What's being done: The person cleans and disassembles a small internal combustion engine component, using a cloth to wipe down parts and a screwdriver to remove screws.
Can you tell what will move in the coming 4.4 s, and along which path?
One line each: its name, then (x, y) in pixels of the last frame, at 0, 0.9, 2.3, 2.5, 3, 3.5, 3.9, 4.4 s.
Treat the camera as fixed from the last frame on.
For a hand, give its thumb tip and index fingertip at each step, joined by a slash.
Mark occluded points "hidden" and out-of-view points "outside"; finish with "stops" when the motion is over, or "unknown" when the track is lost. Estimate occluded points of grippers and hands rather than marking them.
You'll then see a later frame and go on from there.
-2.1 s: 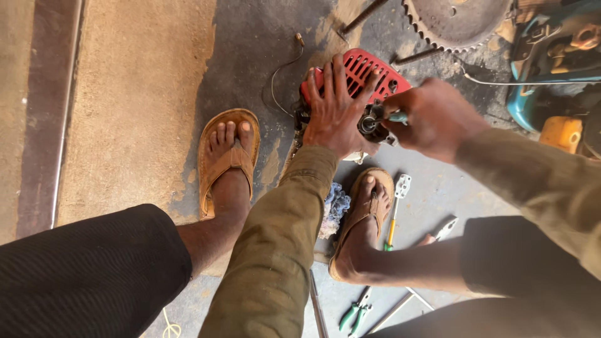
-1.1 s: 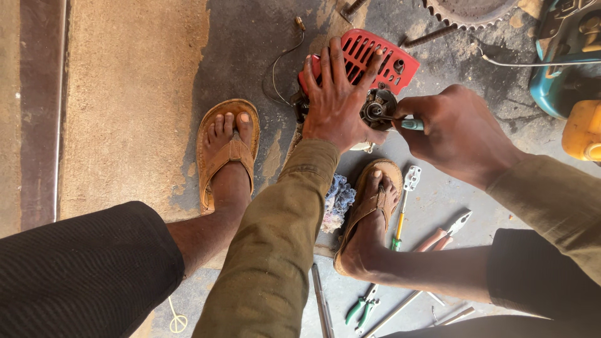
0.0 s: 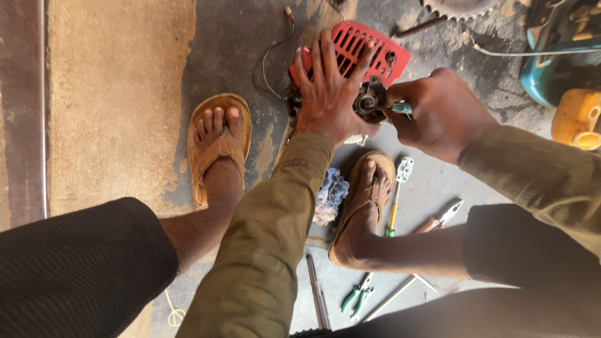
teal T-handle screwdriver: (395, 108) (399, 87) (384, 106) (382, 106) (387, 101) (412, 98) (397, 111) (395, 108)
right hand: (395, 118)/(382, 107) (397, 93)/(389, 79) (393, 115)/(374, 98) (393, 112)/(373, 98) (392, 106)/(378, 98) (410, 106)/(404, 95) (410, 122)/(387, 102) (407, 119)/(384, 101)

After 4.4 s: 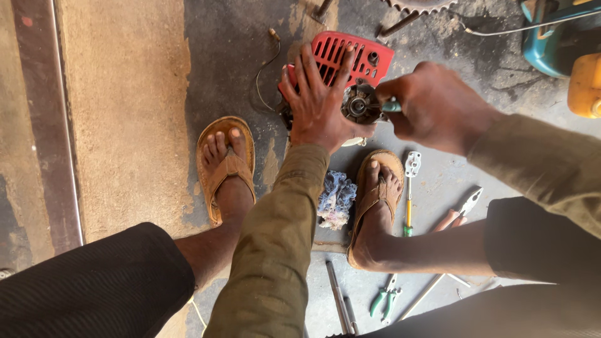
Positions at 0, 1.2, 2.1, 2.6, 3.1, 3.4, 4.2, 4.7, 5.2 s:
small engine with red vented cover: (338, 88) (341, 89) (340, 90) (341, 91) (340, 90) (345, 95) (356, 115) stops
teal T-handle screwdriver: (386, 107) (455, 100) (432, 112) (435, 111) (431, 111) (429, 109) (431, 97) (443, 51) (398, 107)
left hand: (373, 132)/(347, 45) (374, 130)/(348, 44) (356, 139)/(360, 45) (354, 143)/(361, 49) (353, 142)/(362, 48) (351, 147)/(368, 55) (353, 167)/(389, 84) (357, 166)/(392, 83) (357, 166)/(383, 83)
right hand: (399, 115)/(374, 103) (457, 116)/(447, 108) (433, 150)/(425, 129) (427, 150)/(425, 124) (422, 153)/(424, 126) (421, 147)/(418, 127) (422, 133)/(422, 112) (465, 52)/(446, 40) (410, 80)/(408, 83)

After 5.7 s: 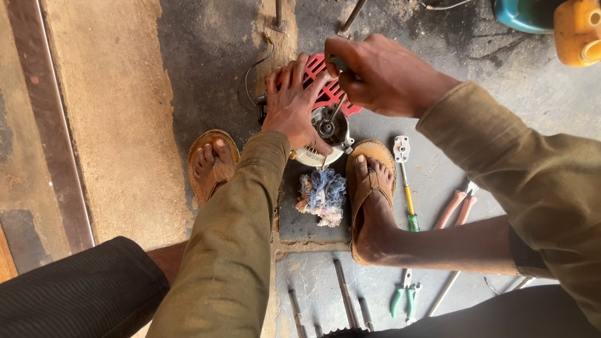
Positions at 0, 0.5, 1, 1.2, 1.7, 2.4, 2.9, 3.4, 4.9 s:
teal T-handle screwdriver: (342, 92) (340, 100) (323, 100) (331, 97) (329, 110) (339, 116) (353, 118) (350, 118) (330, 101)
right hand: (343, 68)/(345, 69) (338, 77)/(337, 76) (341, 105)/(330, 104) (346, 103)/(336, 99) (344, 121)/(347, 116) (347, 121)/(340, 126) (352, 125)/(345, 122) (353, 124)/(344, 122) (337, 115)/(333, 108)

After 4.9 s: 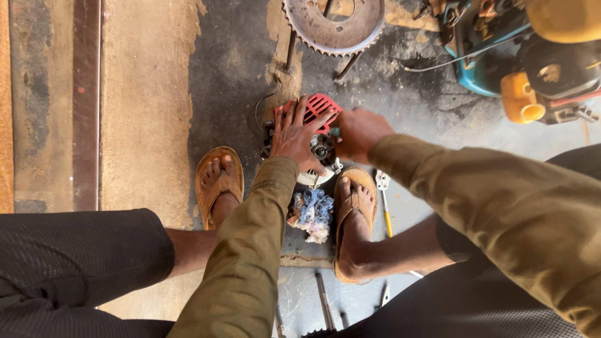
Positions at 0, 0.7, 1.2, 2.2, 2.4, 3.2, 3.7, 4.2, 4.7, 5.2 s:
teal T-handle screwdriver: (333, 134) (321, 132) (316, 139) (285, 126) (301, 146) (411, 150) (396, 167) stops
silver oval metal starter plate: (382, 179) (382, 179) (382, 179) (382, 179) (382, 179) (382, 179) (381, 175) (380, 134) (361, 176) (365, 238)
right hand: (339, 146)/(335, 140) (343, 147)/(336, 142) (342, 155)/(334, 150) (353, 158)/(339, 153) (355, 152)/(349, 147) (420, 155)/(409, 141) (380, 174)/(389, 160) (373, 130)/(379, 121) (364, 148)/(365, 157) (389, 204)/(382, 204)

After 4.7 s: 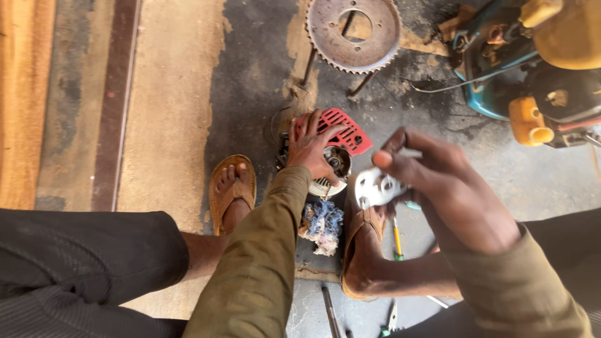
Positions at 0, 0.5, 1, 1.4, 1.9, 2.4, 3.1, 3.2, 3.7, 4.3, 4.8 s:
silver oval metal starter plate: (381, 186) (381, 246) (364, 194) (356, 158) (337, 161) stops
right hand: (384, 161)/(384, 170) (409, 212)/(401, 214) (385, 201)/(379, 181) (352, 164)/(349, 145) (340, 166)/(330, 150) (339, 163)/(333, 151) (331, 152)/(348, 140) (333, 147)/(351, 142) (348, 139)/(353, 141) (348, 142)/(351, 147) (352, 139)/(354, 145)

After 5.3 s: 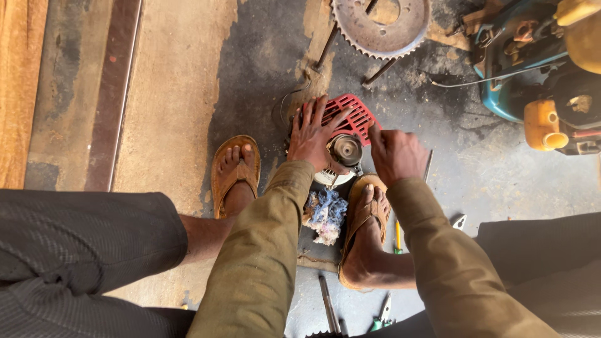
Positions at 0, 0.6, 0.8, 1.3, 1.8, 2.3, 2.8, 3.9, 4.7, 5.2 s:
left hand: (344, 178)/(349, 107) (342, 177)/(349, 107) (341, 177)/(349, 108) (342, 179)/(348, 107) (334, 170)/(348, 107) (342, 179)/(347, 107) (339, 177)/(345, 108) (339, 178)/(340, 109) (338, 169)/(336, 108) (339, 164)/(334, 107)
right hand: (369, 128)/(377, 146) (357, 134)/(354, 139) (351, 138)/(349, 139) (357, 136)/(359, 135) (339, 162)/(355, 144) (379, 152)/(367, 135) (401, 143)/(388, 128) (333, 165)/(349, 136) (332, 151)/(352, 144) (332, 145)/(352, 140)

